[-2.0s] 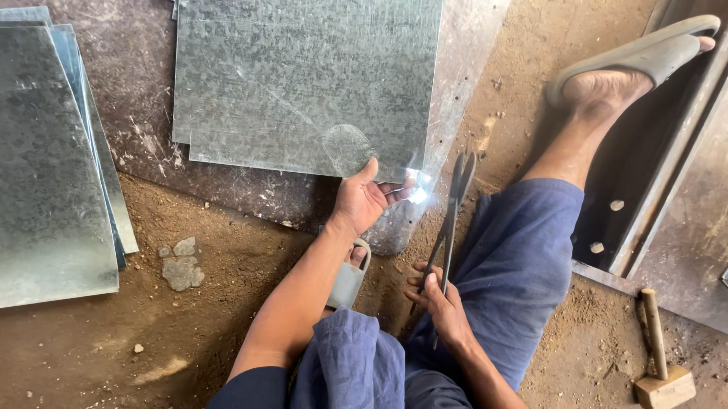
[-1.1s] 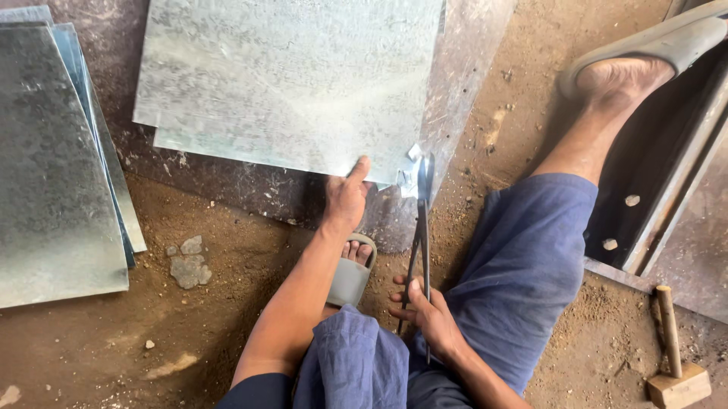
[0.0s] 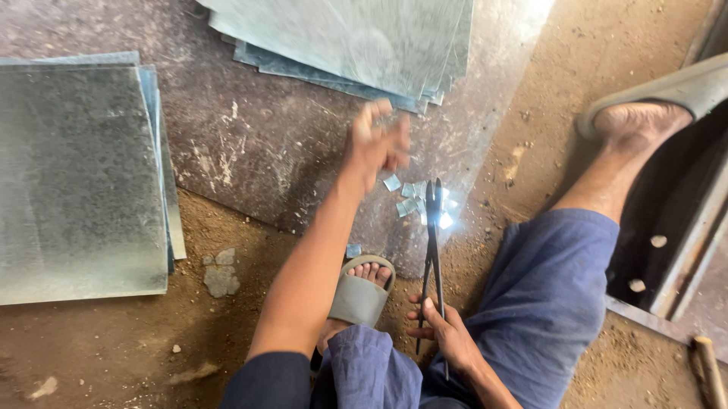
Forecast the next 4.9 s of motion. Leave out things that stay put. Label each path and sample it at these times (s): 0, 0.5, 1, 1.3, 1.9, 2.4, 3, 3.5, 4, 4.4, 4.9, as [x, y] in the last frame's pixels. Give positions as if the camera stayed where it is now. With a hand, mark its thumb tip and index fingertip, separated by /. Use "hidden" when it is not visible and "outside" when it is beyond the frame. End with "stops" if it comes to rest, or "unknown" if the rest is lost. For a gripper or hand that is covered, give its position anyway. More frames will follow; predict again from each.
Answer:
long metal tin snips: [432, 250] [397, 235] [409, 231] [406, 233] [411, 241] [410, 248] [404, 262] [392, 248] [390, 246] [385, 239] [384, 236]
galvanized metal sheet: [66, 182] [66, 182] [37, 171] [31, 163] outside [403, 63] [403, 87] [400, 92] [398, 87] [399, 91] [395, 80]
left hand: [408, 119]/[391, 108] [146, 279]/[134, 278] [129, 276]/[114, 281] [109, 272]/[96, 277] [132, 191]/[101, 180] [353, 148]/[346, 152] [341, 182]/[342, 181] [343, 186]/[342, 187] [342, 188]/[335, 184] [343, 187]/[335, 182] [341, 188]/[341, 179]
right hand: [428, 300]/[412, 300] [416, 284]/[435, 299] [432, 280]/[452, 295] [428, 282]/[449, 294] [434, 295]/[451, 305] [432, 302]/[436, 305] [430, 316]/[420, 315] [416, 300]/[413, 305] [415, 296]/[424, 312] [408, 287]/[411, 302] [407, 286]/[414, 301]

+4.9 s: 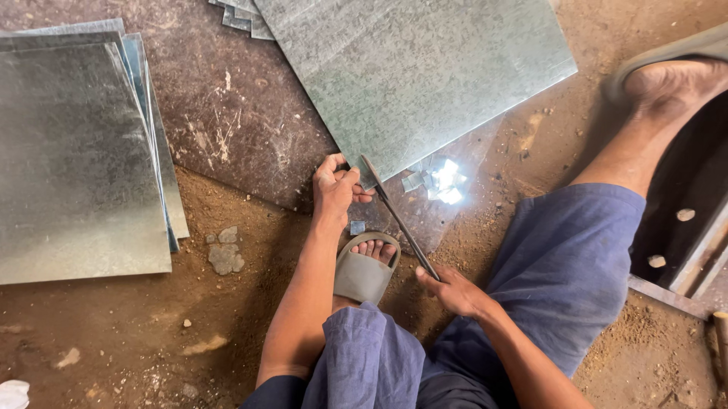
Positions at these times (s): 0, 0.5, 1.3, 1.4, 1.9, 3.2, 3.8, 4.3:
long metal tin snips: [398, 219] [415, 240] [456, 238] [456, 232] [456, 228] [471, 243] [414, 243] [415, 239]
galvanized metal sheet: [412, 57] [413, 46] [340, 74] [338, 77] [338, 73] [339, 69] [368, 38] [392, 54]
left hand: [355, 171]/[355, 162] [336, 104]/[345, 113] [429, 166]/[438, 167] [429, 167]/[437, 169] [427, 167]/[435, 169] [427, 152]/[439, 153] [291, 151]/[285, 138] [335, 163]/[331, 171]
right hand: [421, 270]/[427, 285] [431, 296]/[445, 313] [445, 299]/[433, 296] [446, 293]/[435, 291] [446, 282]/[435, 286] [459, 298]/[440, 289] [429, 295]/[432, 296] [434, 301]/[438, 310]

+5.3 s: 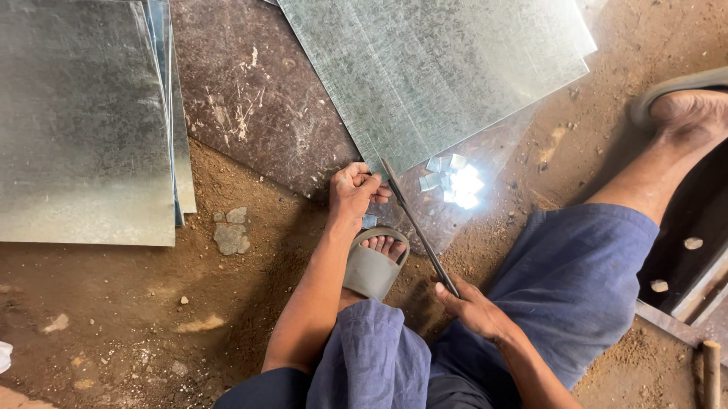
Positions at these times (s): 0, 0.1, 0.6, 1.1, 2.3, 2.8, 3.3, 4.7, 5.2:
long metal tin snips: [417, 229] [418, 229] [417, 229] [433, 250] [460, 228] [462, 224] [463, 224] [433, 243] [416, 248]
galvanized metal sheet: [432, 55] [432, 54] [435, 54] [437, 60] [349, 70] [349, 68] [348, 71] [389, 46] [406, 67]
left hand: [378, 174]/[376, 173] [378, 175]/[377, 174] [375, 173]/[375, 167] [370, 142]/[369, 145] [444, 161]/[448, 160] [447, 161]/[452, 164] [447, 161]/[452, 162] [298, 136]/[294, 131] [352, 171]/[350, 170]
right hand: [439, 288]/[439, 278] [438, 287]/[440, 273] [435, 282]/[448, 301] [448, 312]/[436, 303] [446, 285]/[440, 278] [449, 280]/[443, 274] [446, 277]/[450, 294] [438, 301]/[430, 290] [439, 306]/[431, 293]

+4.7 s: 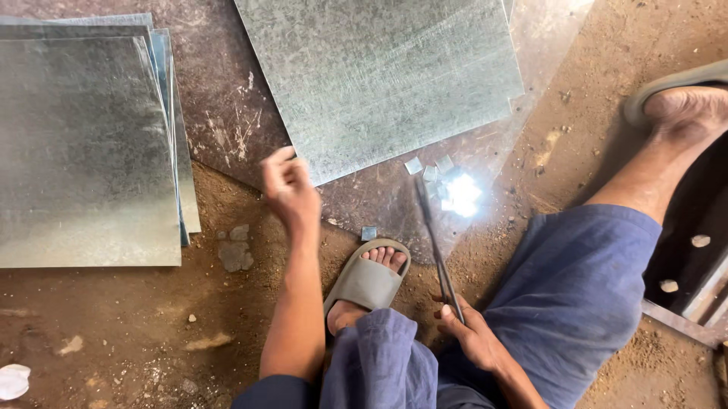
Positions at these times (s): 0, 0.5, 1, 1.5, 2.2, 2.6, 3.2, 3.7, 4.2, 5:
long metal tin snips: [437, 250] [420, 256] [412, 246] [410, 244] [407, 243] [433, 262] [441, 249] [453, 249] [455, 246] [452, 240]
galvanized metal sheet: [381, 62] [400, 80] [400, 88] [399, 86] [396, 83] [397, 78] [316, 80] [343, 89] stops
left hand: [298, 154]/[294, 149] [353, 184]/[351, 182] [360, 190]/[356, 190] [359, 191]/[355, 187] [357, 190]/[353, 185] [354, 163]/[347, 160] [373, 165]/[382, 163] [426, 182]/[432, 181] stops
right hand: [445, 308]/[436, 298] [447, 313]/[437, 300] [440, 292]/[434, 288] [437, 292]/[450, 305] [435, 289]/[450, 309] [448, 318]/[439, 315] [446, 306]/[432, 306] [445, 310]/[436, 303] [446, 301]/[437, 293] [445, 293]/[436, 287]

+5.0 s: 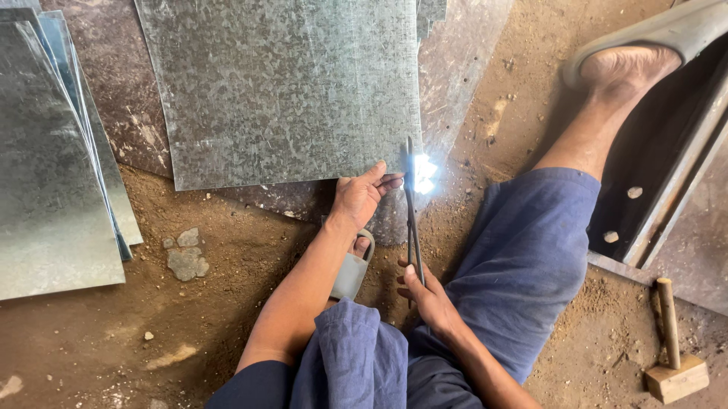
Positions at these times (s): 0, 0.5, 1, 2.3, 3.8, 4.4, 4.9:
long metal tin snips: [412, 218] [413, 228] [394, 218] [392, 240] [385, 215] [406, 234] [398, 212]
galvanized metal sheet: [282, 70] [280, 52] outside [383, 42] [394, 39] [384, 9] [268, 26]
left hand: [380, 165]/[385, 163] [347, 159]/[359, 154] [381, 61]/[378, 44] [333, 169]/[327, 165] [339, 171]/[336, 167] [314, 110]/[323, 120] [317, 129]/[331, 132]
right hand: [410, 270]/[401, 266] [409, 287]/[397, 280] [401, 280]/[393, 277] [411, 294]/[404, 285] [404, 263]/[425, 281] [416, 283]/[419, 285] [396, 237]/[401, 237]

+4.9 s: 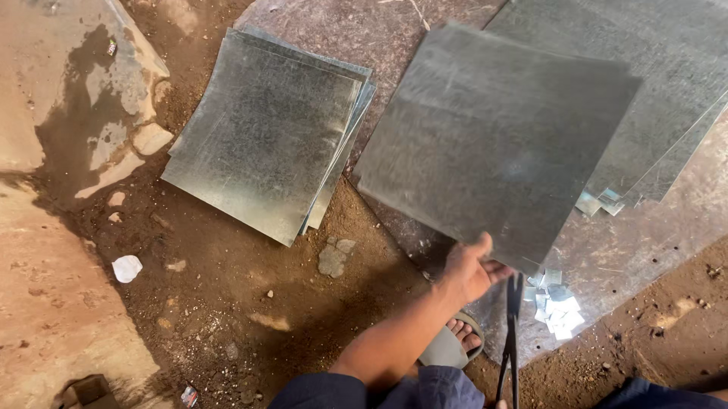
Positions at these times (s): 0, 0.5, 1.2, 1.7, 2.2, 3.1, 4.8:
long metal tin snips: [511, 341] [542, 364] [545, 348] [544, 346] [545, 324] [514, 365] hidden
galvanized metal sheet: [498, 145] [458, 160] [460, 172] [462, 171] [477, 162] [456, 151] [593, 72]
left hand: [489, 230]/[497, 238] [519, 264]/[524, 263] [522, 267]/[530, 273] [522, 267]/[531, 272] [524, 256]/[533, 256] [527, 264]/[525, 274] [267, 210]/[248, 215]
right hand: [498, 363]/[500, 368] outside/[501, 408] [524, 401]/[519, 391] [520, 395]/outside [515, 349]/[515, 356] outside unknown

